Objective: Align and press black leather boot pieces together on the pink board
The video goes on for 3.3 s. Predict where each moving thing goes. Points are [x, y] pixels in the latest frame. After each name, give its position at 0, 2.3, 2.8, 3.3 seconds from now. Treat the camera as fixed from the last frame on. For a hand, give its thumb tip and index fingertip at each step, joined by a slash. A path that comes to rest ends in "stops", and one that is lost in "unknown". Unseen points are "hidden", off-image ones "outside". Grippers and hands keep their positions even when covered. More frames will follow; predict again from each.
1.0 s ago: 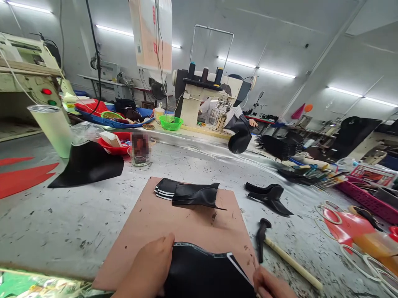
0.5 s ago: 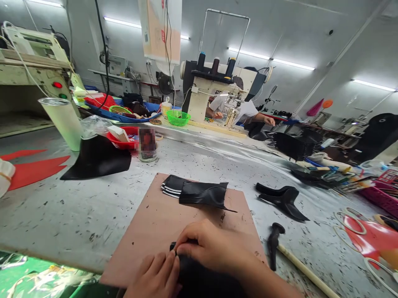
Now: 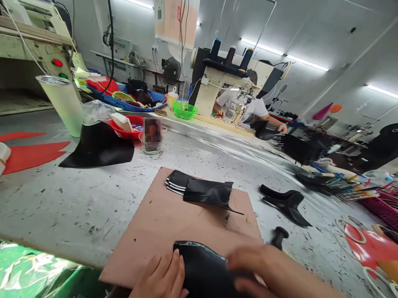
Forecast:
large black leather panel: [204, 273] hidden [226, 294] outside
curved black leather boot piece: [210, 194] [213, 203] [214, 220] [213, 221]
right hand: [234, 274]/[219, 273] [227, 239]/[235, 207] [229, 232]/[228, 229] [226, 236]/[227, 226]

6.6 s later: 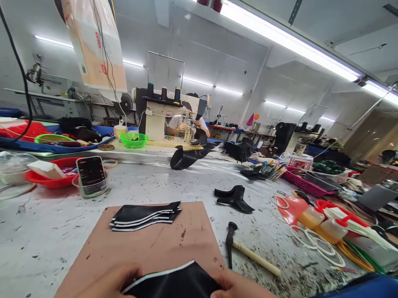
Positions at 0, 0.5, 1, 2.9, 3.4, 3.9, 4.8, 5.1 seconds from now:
large black leather panel: [174, 283] outside outside hidden hidden [167, 294] outside outside
Y-shaped black leather boot piece: [234, 195] [234, 195] [234, 195] [241, 186] [246, 186] [175, 263] [161, 266] [164, 264]
left hand: outside/[136, 293] [143, 289]/[138, 284] [134, 292]/[130, 295] unknown
right hand: outside [149, 280]/[140, 275] [139, 284]/[132, 291] [227, 196]/[226, 192] [231, 191]/[226, 190] [151, 262]/[156, 264] [139, 271]/[146, 271] [149, 269]/[151, 258]

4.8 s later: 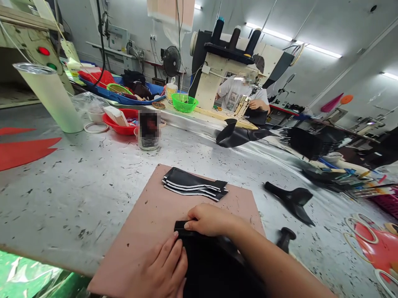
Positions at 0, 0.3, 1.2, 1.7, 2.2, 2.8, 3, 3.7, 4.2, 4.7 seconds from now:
large black leather panel: [215, 272] [218, 272] [230, 284] [242, 286] [249, 284] [255, 289] [239, 280] [194, 279] stops
Y-shaped black leather boot piece: [215, 238] [220, 238] [223, 228] [227, 227] [231, 226] [234, 226] [232, 227] [226, 237] stops
black leather piece with white taped edge: [193, 180] [193, 180] [193, 180] [193, 180] [193, 180] [193, 180] [193, 180] [190, 181] [186, 202] [189, 203]
left hand: [183, 270]/[188, 252] [186, 270]/[189, 252] [201, 268]/[201, 233] [222, 287]/[213, 238] [235, 295]/[224, 241] [222, 284]/[229, 244] [216, 279]/[219, 243] [157, 216]/[161, 207] [164, 222]/[168, 221] [169, 229]/[170, 225]
right hand: [186, 227]/[193, 230] [194, 230]/[197, 221] [230, 235]/[224, 205] [231, 232]/[226, 214] [250, 245]/[246, 228] [249, 250]/[243, 241] [249, 272]/[234, 251] [183, 183]/[177, 172] [178, 222]/[170, 224] [172, 227]/[168, 242]

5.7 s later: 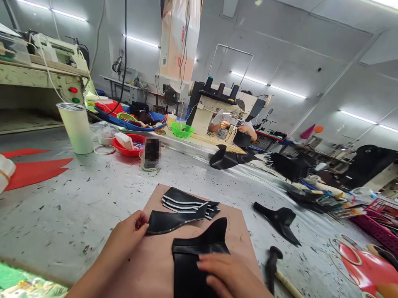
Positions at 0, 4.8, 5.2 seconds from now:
large black leather panel: [194, 277] [210, 237] [210, 240]
Y-shaped black leather boot piece: [208, 240] [205, 223] [207, 223]
black leather piece with white taped edge: [174, 220] [197, 221] [198, 220]
left hand: [147, 224]/[145, 227] [190, 243]/[205, 240] [188, 243]/[207, 233]
right hand: [203, 276]/[199, 265] [210, 225]/[209, 224] [212, 222]/[215, 219]

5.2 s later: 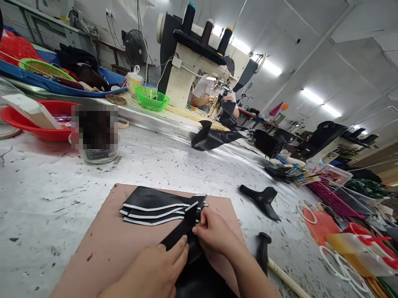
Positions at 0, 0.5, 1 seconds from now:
large black leather panel: [200, 281] [189, 270] [239, 133]
Y-shaped black leather boot piece: [194, 251] [194, 247] [237, 113]
black leather piece with white taped edge: [178, 233] [192, 223] [253, 115]
left hand: [165, 281]/[193, 251] [170, 246]/[182, 239] [133, 189]/[132, 181]
right hand: [197, 229]/[201, 226] [202, 277]/[204, 267] [258, 104]/[256, 105]

